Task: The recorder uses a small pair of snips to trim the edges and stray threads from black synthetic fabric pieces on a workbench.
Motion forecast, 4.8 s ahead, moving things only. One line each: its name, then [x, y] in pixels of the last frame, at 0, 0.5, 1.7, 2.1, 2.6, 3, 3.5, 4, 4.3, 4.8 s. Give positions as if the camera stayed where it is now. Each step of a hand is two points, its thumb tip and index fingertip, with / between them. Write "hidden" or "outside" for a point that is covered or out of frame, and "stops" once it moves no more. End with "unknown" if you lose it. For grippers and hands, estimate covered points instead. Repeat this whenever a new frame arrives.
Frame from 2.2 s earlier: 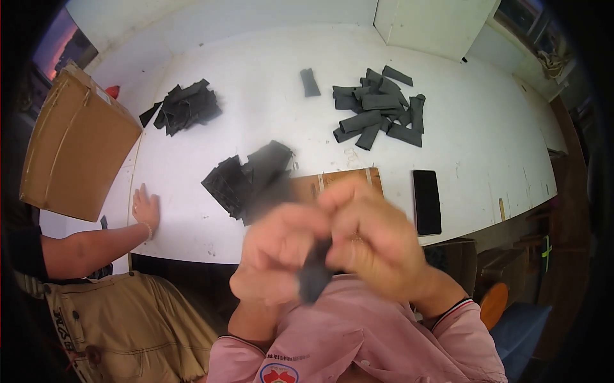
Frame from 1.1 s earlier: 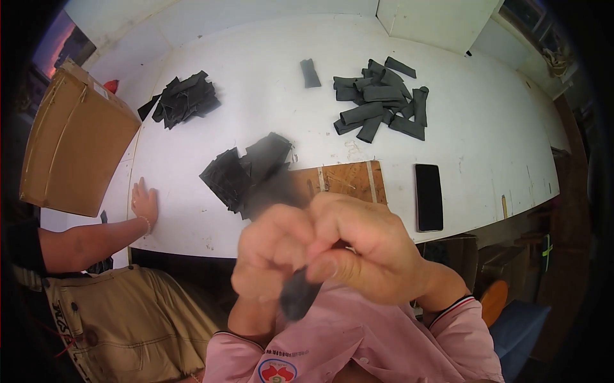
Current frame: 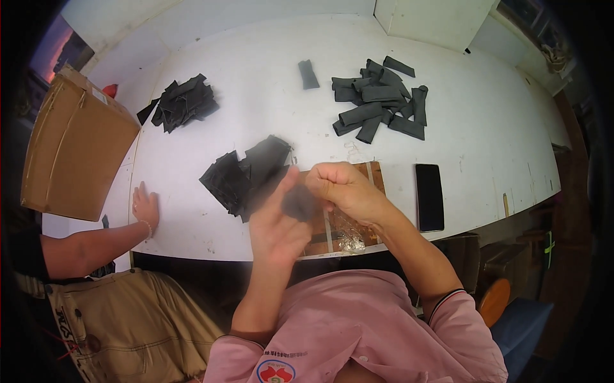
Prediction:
black fabric sleeve: [299, 202] [311, 195] [317, 192] [317, 194] [297, 199] [295, 191] hidden hidden hidden hidden
black fabric sleeve: hidden hidden hidden hidden hidden hidden [220, 172] [294, 216] [305, 228] [318, 226]
left hand: [281, 192]/[292, 170] [305, 200]/[297, 176] [325, 199]/[323, 184] [319, 197]/[324, 183] [264, 191]/[274, 186] [257, 188]/[261, 181] [230, 172]/[220, 180] [273, 230]/[277, 228] [306, 250]/[310, 255] [299, 231]/[300, 231]
right hand: [308, 178]/[312, 196] [316, 178]/[318, 191] [315, 205]/[320, 197] [314, 209]/[321, 199] [312, 210]/[329, 206] [319, 199]/[333, 197] [341, 195]/[335, 208] [289, 236]/[291, 225] [312, 230]/[317, 226] [333, 236]/[333, 232]

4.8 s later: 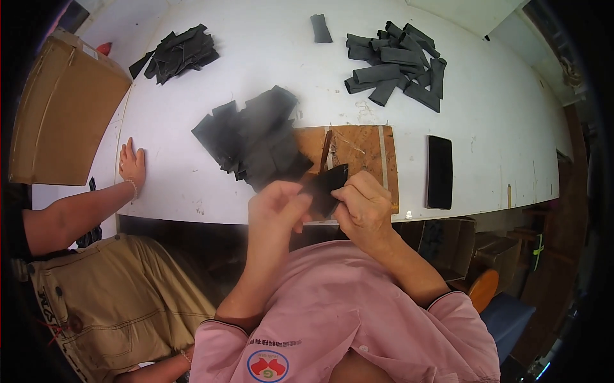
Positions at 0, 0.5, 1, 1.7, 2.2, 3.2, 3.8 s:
black fabric sleeve: [325, 189] [326, 178] [318, 193] [329, 196] [313, 139] [307, 143] [322, 167]
left hand: [303, 193]/[304, 194] [314, 201]/[313, 198] [310, 205]/[308, 190] [317, 191]/[310, 178] [282, 132]/[298, 110] [283, 140]/[292, 112] [320, 166]/[318, 144]
right hand: [340, 202]/[341, 197] [321, 210]/[325, 192] [328, 199]/[323, 201] [341, 190]/[343, 188] [334, 124]/[332, 143] [319, 130]/[326, 148] [326, 153]/[331, 164]

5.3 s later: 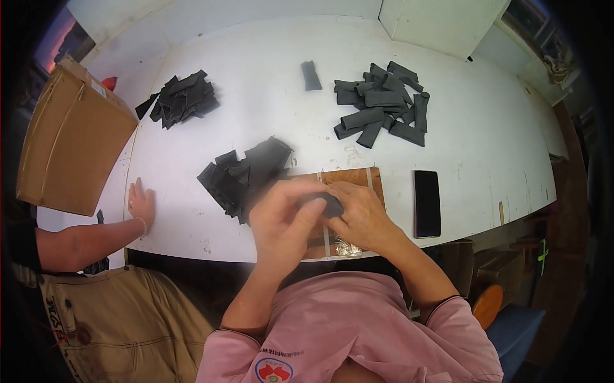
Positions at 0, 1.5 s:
black fabric sleeve: [326, 204] [415, 85]
left hand: [320, 203]/[318, 190] [222, 179]/[210, 176]
right hand: [317, 209]/[320, 195] [389, 118]/[365, 137]

